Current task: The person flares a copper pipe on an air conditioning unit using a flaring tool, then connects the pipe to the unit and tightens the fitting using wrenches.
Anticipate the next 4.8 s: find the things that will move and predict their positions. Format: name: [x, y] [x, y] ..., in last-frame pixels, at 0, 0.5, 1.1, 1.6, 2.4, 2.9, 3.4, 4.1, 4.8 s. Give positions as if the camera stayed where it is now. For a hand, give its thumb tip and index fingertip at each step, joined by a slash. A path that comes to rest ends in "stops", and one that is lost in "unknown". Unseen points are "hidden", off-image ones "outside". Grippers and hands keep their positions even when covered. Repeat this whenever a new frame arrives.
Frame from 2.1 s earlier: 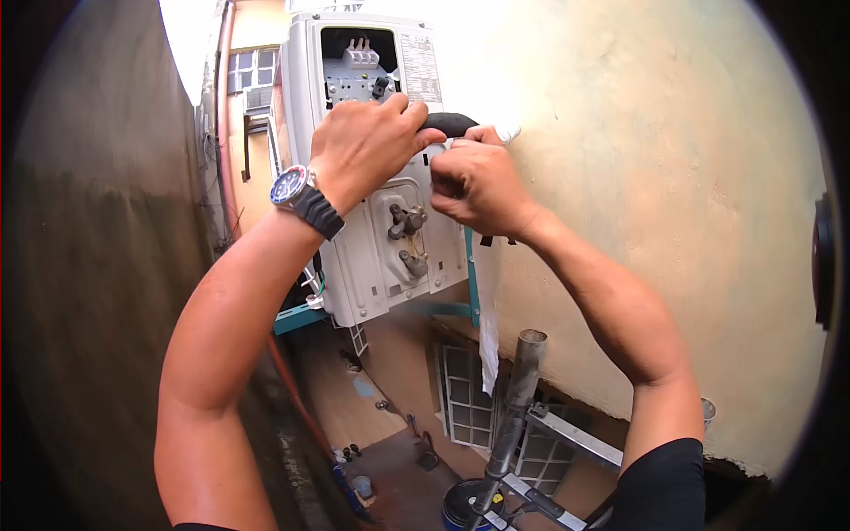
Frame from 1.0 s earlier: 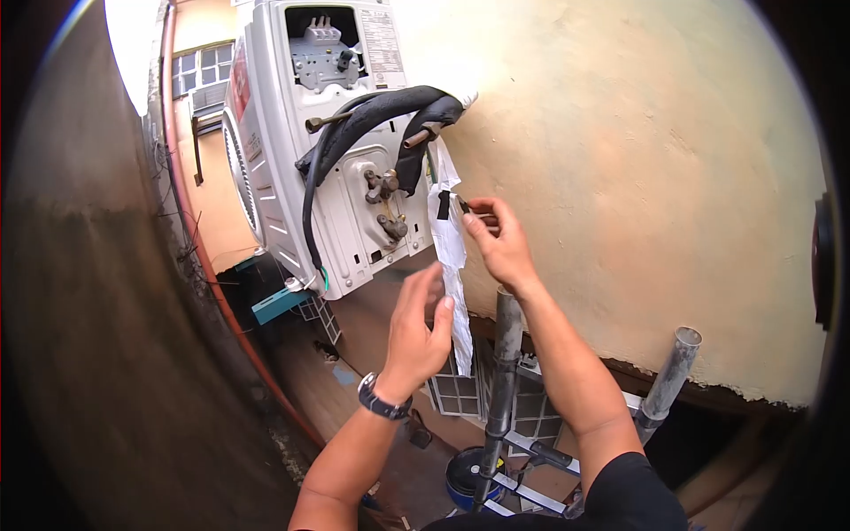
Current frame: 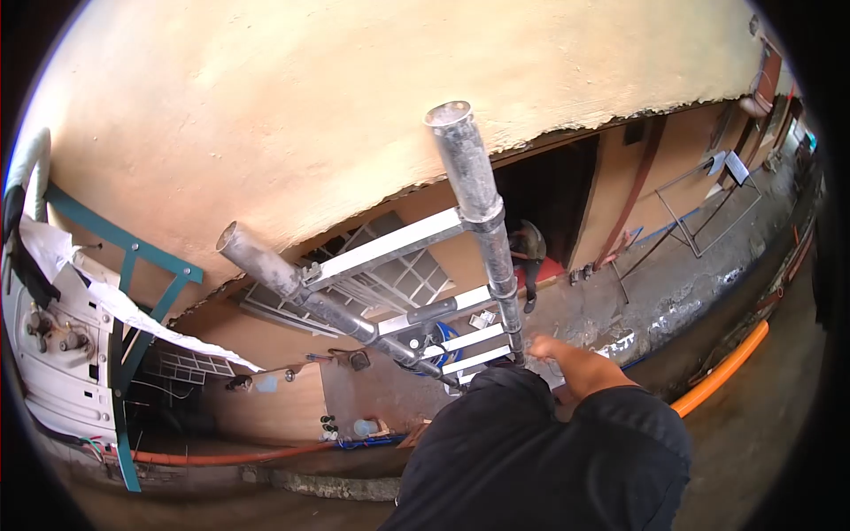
left hand: [434, 438]/[433, 432] [433, 433]/[431, 428] [430, 429]/[428, 424] [427, 437]/[425, 431] [432, 448]/[431, 443] [437, 458]/[436, 453] [438, 448]/[438, 443] [413, 244]/[406, 223] [423, 234]/[402, 215]
right hand: [522, 353]/[529, 343] [481, 367]/[488, 371] [490, 369]/[501, 376] [502, 376]/[511, 381] [534, 389]/[529, 407] [541, 374]/[531, 394] [536, 389]/[532, 409] [557, 311]/[549, 319] [565, 327]/[553, 334]

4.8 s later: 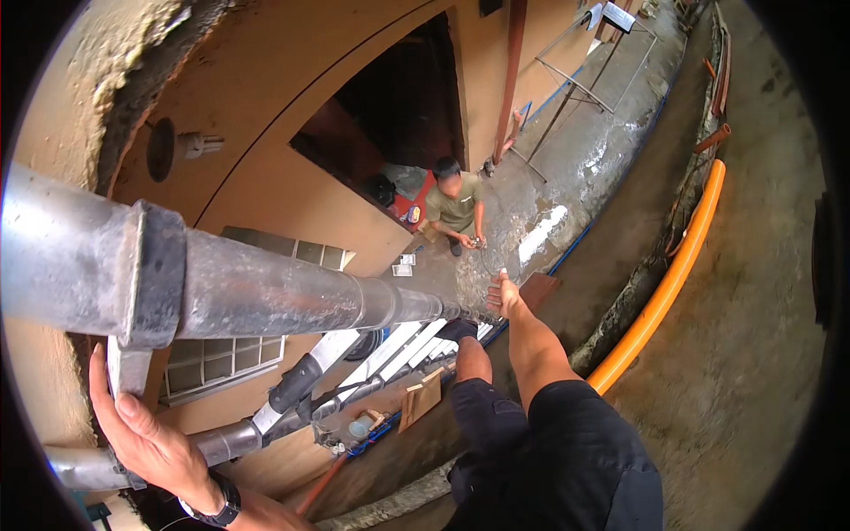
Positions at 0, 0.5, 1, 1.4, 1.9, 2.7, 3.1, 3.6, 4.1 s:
metal flaring bar with wing nuts: hidden hidden hidden hidden [469, 422] hidden hidden outside hidden
left hand: [114, 395]/[94, 351] [110, 419]/[76, 417] [143, 378]/[104, 359] [154, 377]/[117, 352] [138, 426]/[79, 393] unknown
right hand: [503, 268]/[489, 279] [496, 270]/[493, 279] [476, 299]/[480, 268] [488, 289]/[495, 283] [471, 432]/[453, 401] unknown

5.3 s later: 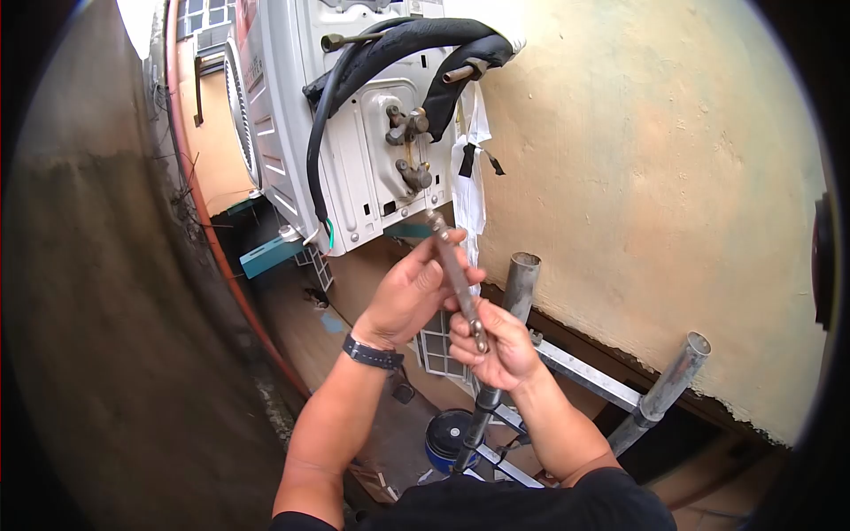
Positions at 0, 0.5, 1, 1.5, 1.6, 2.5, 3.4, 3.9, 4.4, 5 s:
metal flaring bar with wing nuts: [458, 281] [451, 281] [465, 284] [464, 295] [460, 298] [420, 348] [448, 350] [462, 312] [485, 294] [501, 251]
left hand: [436, 263]/[457, 239] [456, 253]/[453, 242] [472, 277]/[465, 260] [475, 296]/[467, 291] [467, 296]/[459, 299] [408, 312]/[420, 315] [456, 318]/[464, 317] [475, 277]/[477, 275] [484, 280]/[493, 257] [496, 261]/[502, 249]
right hand: [489, 301]/[460, 306] [461, 340]/[476, 321] [468, 342]/[472, 323] [464, 346]/[472, 335] [462, 350]/[468, 342] [449, 379]/[450, 359] [481, 313]/[485, 294] [495, 270]/[496, 249] [498, 240]/[496, 226] [522, 194]/[519, 177]

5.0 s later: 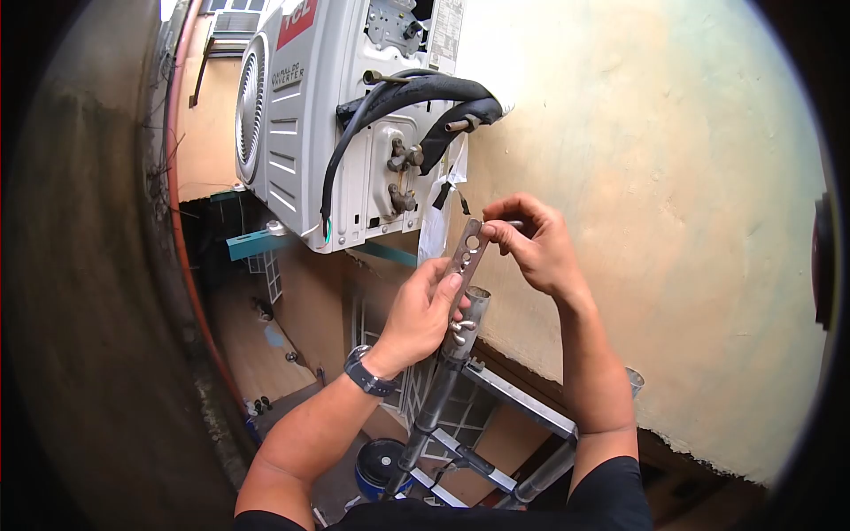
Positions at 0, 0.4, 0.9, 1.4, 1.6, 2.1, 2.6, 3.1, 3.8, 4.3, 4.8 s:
metal flaring bar with wing nuts: [464, 269] [472, 237] [446, 166] [448, 141] [446, 145] [456, 157] [455, 133] [457, 127] [459, 134] stops
left hand: [459, 276]/[464, 269] [470, 250]/[470, 244] [444, 157]/[449, 157] [441, 142]/[453, 137] [442, 141]/[453, 135] [450, 138]/[462, 129] [477, 127]/[455, 110] [476, 125]/[446, 107] [478, 132]/[447, 106] [479, 132]/[455, 114] [480, 133]/[455, 113]
right hand: [488, 227]/[487, 214] [493, 189]/[485, 173] [450, 93]/[435, 79] [439, 79]/[425, 69] [436, 83]/[422, 73] [450, 83]/[439, 82] [463, 88]/[446, 79] [470, 83]/[456, 74] [456, 80]/[451, 68] [472, 103]/[455, 93] [471, 100]/[445, 70]

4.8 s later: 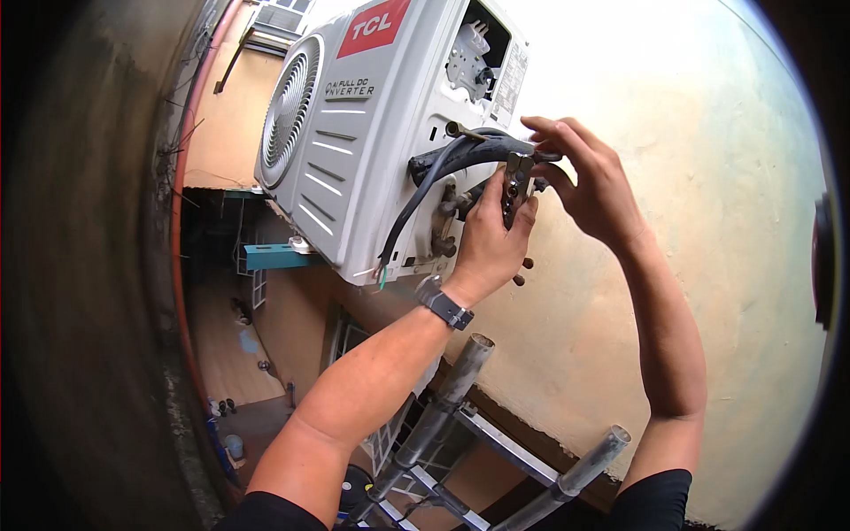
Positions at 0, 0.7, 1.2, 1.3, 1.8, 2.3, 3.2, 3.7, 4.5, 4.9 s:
metal flaring bar with wing nuts: [515, 196] [511, 212] [513, 228] [516, 229] [516, 228] [517, 230] [525, 227] [539, 230] [526, 228] [528, 228]
left hand: [539, 197]/[514, 171] [535, 202]/[526, 177] [515, 202]/[529, 198] [525, 210]/[533, 205] [524, 205]/[530, 198] [520, 205]/[534, 199] [518, 197]/[528, 191] [520, 201]/[534, 198] [529, 201]/[538, 203] [536, 205]/[545, 202]
right hand: [541, 165]/[528, 132] [548, 208]/[549, 167] [534, 197]/[545, 179] [537, 201]/[547, 184] [537, 200]/[545, 183] [537, 200]/[543, 182] [533, 272]/[540, 274] [548, 285]/[559, 269] [552, 198]/[556, 182] [544, 199]/[550, 190]

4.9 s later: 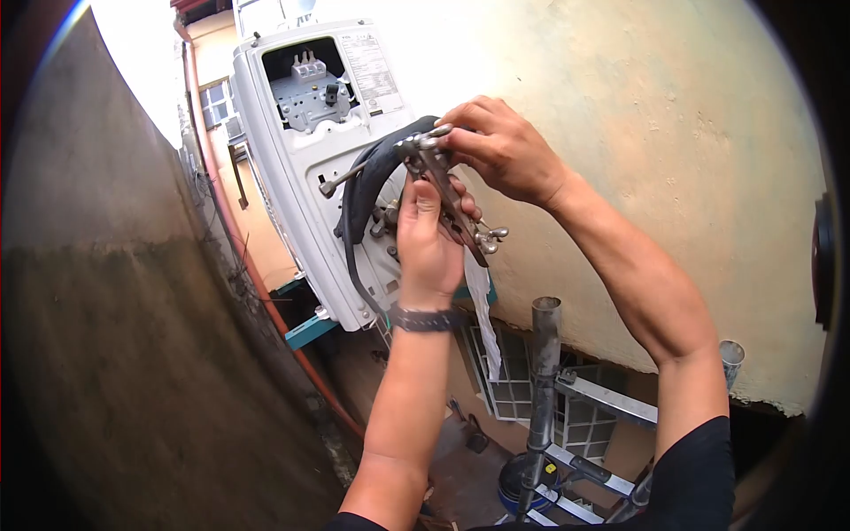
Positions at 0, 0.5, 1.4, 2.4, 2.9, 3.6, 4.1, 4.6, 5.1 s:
metal flaring bar with wing nuts: [450, 199] [450, 201] [463, 201] [449, 200] [458, 195] [459, 198] [462, 208] [465, 210] [480, 208]
thick copper pipe with black insulation and flare nut: hidden [441, 159] [454, 160] [446, 164] [446, 160] [455, 161] [468, 169] [463, 175] [460, 171]
left hand: [425, 179]/[450, 159] [413, 179]/[442, 158] [429, 184]/[437, 150] [430, 186]/[435, 154] [432, 181]/[443, 151] [441, 179]/[446, 148] [441, 189]/[450, 161] [445, 193]/[454, 171] [461, 192]/[464, 166]
right hand: [456, 154]/[448, 142] [455, 152]/[444, 145] [466, 151]/[457, 145] [455, 173]/[439, 159] [456, 158]/[444, 152] [465, 161]/[457, 144] [478, 167]/[467, 155] [471, 179]/[464, 155] [471, 191]/[467, 158]

